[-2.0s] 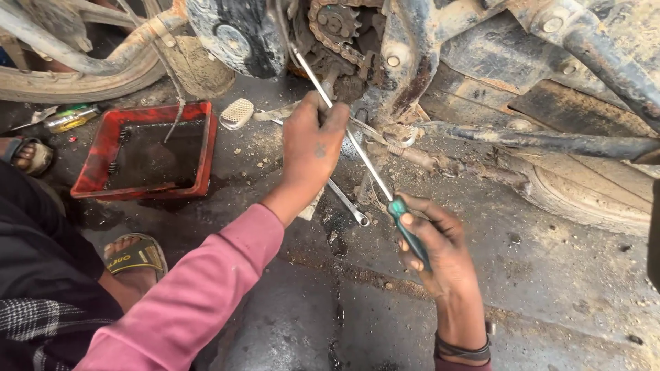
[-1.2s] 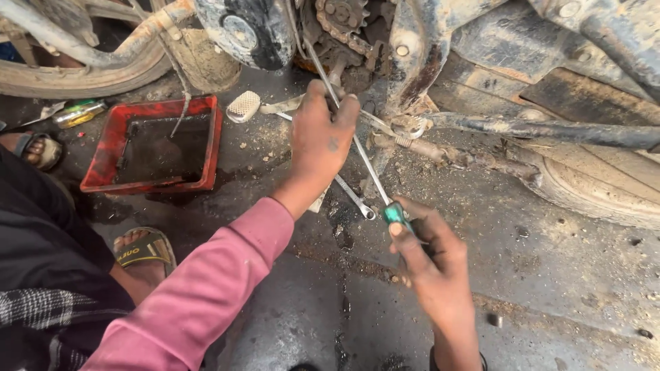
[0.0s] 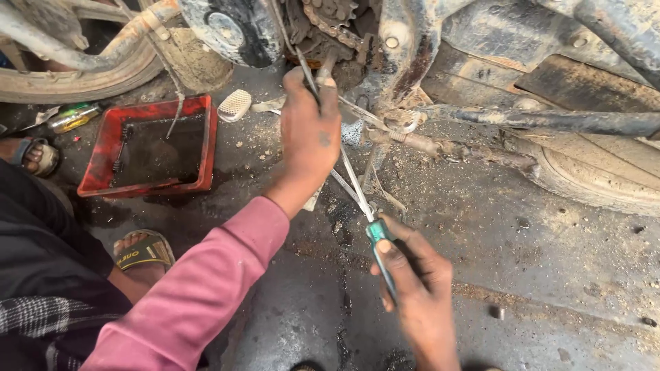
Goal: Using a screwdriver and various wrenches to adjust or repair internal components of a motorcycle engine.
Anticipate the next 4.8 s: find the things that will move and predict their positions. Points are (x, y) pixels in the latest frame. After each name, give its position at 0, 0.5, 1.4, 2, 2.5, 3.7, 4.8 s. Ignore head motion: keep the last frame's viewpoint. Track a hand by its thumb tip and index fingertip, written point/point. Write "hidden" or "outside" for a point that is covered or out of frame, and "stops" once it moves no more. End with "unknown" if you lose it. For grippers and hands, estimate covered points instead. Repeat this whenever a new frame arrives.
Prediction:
long green-handled screwdriver: (352, 176) (342, 179) (350, 178) (343, 175) (341, 173) (362, 149) (380, 136)
left hand: (328, 83)/(318, 83) (325, 88)/(300, 52) (328, 86)/(300, 43) (324, 86)/(295, 46) (324, 79)/(298, 42) (336, 81)/(302, 40) (328, 54)/(330, 84)
right hand: (385, 244)/(379, 221) (370, 248)/(363, 225) (373, 250)/(368, 225) (370, 241)/(364, 219) (366, 238)/(358, 216) (401, 214)/(397, 189) (431, 193)/(416, 169)

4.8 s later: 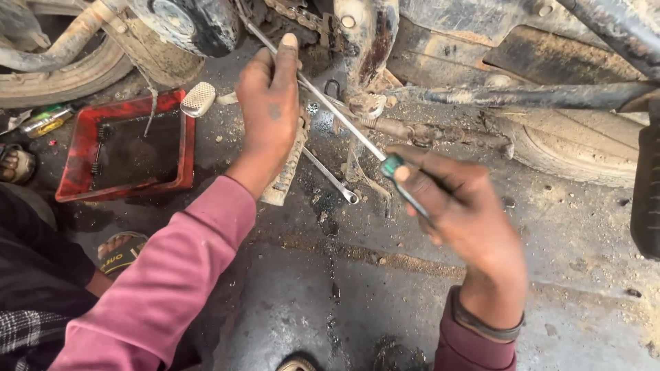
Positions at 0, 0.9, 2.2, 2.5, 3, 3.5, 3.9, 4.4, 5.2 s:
long green-handled screwdriver: (349, 124) (344, 110) (318, 123) (314, 121) (320, 114) (315, 109) (328, 111) (342, 107) (360, 95)
left hand: (289, 42)/(296, 74) (297, 46)/(303, 76) (277, 43)/(283, 60) (274, 39)/(280, 60) (284, 41)/(291, 62) (289, 41)/(288, 43) (299, 61)/(264, 25) (309, 46)/(304, 64) (327, 49)/(318, 70)
right hand: (402, 178)/(387, 155) (385, 164)/(374, 140) (354, 181)/(345, 160) (350, 179)/(343, 158) (354, 171)/(345, 150) (349, 173)/(344, 146) (373, 178)/(360, 142) (380, 159)/(375, 124) (398, 147)/(393, 112)

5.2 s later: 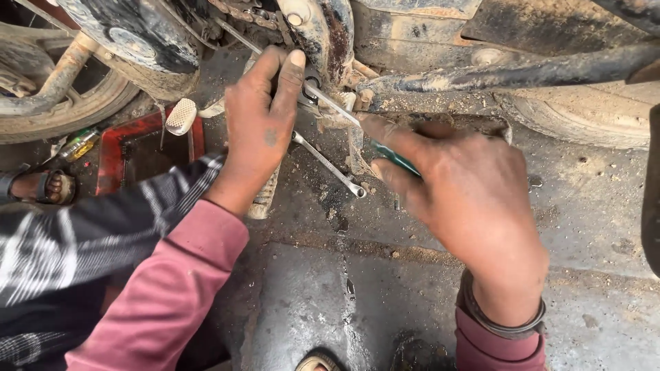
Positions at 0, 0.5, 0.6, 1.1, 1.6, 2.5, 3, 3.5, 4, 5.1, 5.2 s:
long green-handled screwdriver: (338, 109) (340, 98) (341, 100) (349, 105) (345, 112) (343, 99) (320, 116) (324, 121) (316, 132) (316, 140) (311, 143)
left hand: (300, 64)/(296, 85) (303, 64)/(295, 75) (301, 63)/(295, 78) (331, 87)/(326, 78) (326, 82)/(314, 82) (319, 80)/(308, 72) (290, 76)/(291, 51) (301, 72)/(288, 84) (308, 84)/(299, 104) (315, 90)/(297, 119) (314, 87)/(294, 116)
right hand: (381, 164)/(372, 127) (399, 146)/(379, 113) (398, 150)/(374, 112) (402, 147)/(382, 117) (394, 153)/(377, 131) (382, 146)/(377, 112) (344, 167)/(343, 130) (352, 168)/(359, 142) (345, 188)/(344, 156) (324, 177)/(312, 142) (323, 186)/(314, 148)

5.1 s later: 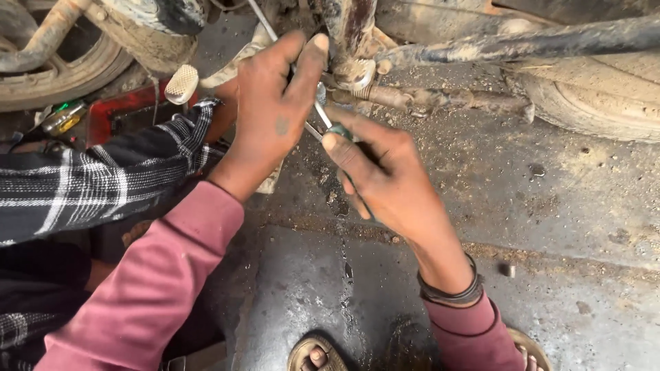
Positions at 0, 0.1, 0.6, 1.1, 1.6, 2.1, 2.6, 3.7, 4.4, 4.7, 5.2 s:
long green-handled screwdriver: (318, 107) (312, 111) (298, 110) (273, 118) (270, 119) (265, 126) (255, 124) (250, 135) (245, 124) (253, 131) (256, 171)
left hand: (319, 50)/(297, 84) (317, 47)/(294, 80) (300, 46)/(286, 66) (264, 39)/outside (266, 51)/(256, 41) (267, 64)/(268, 64) (245, 45)/(233, 53) (243, 53)/(235, 59) (243, 57)/(234, 58) (246, 63)/(237, 63) (249, 109)/(225, 61)
right hand: (327, 147)/(314, 110) (325, 156)/(316, 116) (307, 154)/(300, 124) (273, 149)/(263, 138) (265, 155)/(259, 134) (258, 162)/(260, 131) (257, 159)/(259, 119) (244, 160)/(239, 110) (247, 157)/(223, 141) (256, 163)/(239, 146) (255, 215)/(259, 169)

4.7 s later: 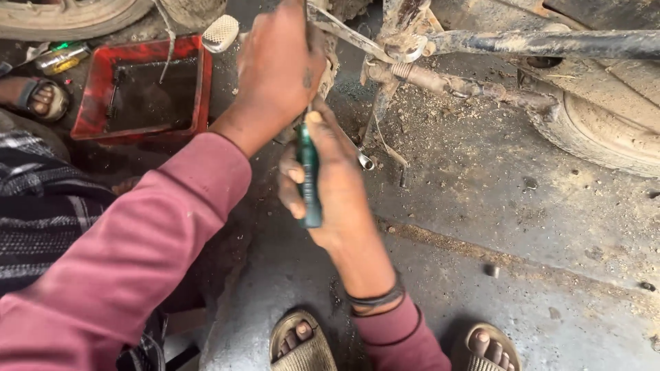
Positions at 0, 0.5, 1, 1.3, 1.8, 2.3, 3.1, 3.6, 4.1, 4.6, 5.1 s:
long green-handled screwdriver: (308, 88) (309, 126) (334, 114) (346, 112) (346, 113) (330, 123) (332, 129) (337, 129) (335, 117) (339, 115) (346, 98)
left hand: (312, 21)/(301, 20) (311, 63)/(298, 11) (331, 66)/(316, 8) (343, 64)/(337, 23) (351, 55)/(336, 51) (333, 63)/(322, 50) (332, 63)/(327, 42) (335, 60)/(322, 45) (335, 36)/(323, 48) (334, 26)/(319, 48) (334, 16)/(329, 21)
right hand: (315, 115)/(295, 98) (309, 164)/(310, 125) (331, 172)/(343, 124) (341, 163)/(352, 119) (347, 150)/(352, 112) (335, 148)/(333, 122) (324, 172)/(337, 134) (334, 167)/(341, 130) (330, 152)/(340, 113) (333, 151)/(344, 110) (346, 135)/(348, 91)

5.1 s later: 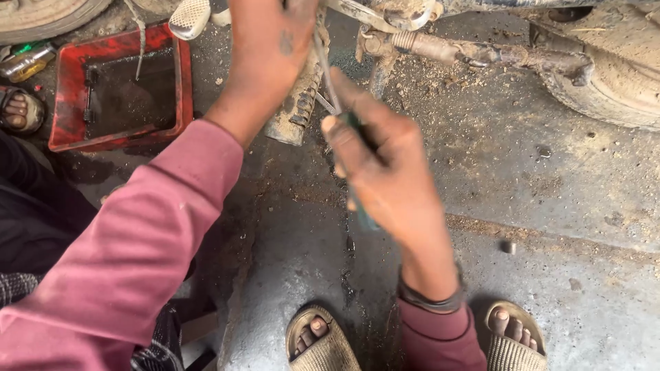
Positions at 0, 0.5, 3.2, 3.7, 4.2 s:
long green-handled screwdriver: (329, 82) (370, 58) (343, 92) (343, 84) (331, 84)
right hand: (331, 127)/(330, 75) (387, 94)/(366, 48) (354, 118)/(340, 88) (351, 101)/(337, 61) (325, 117)/(310, 90)

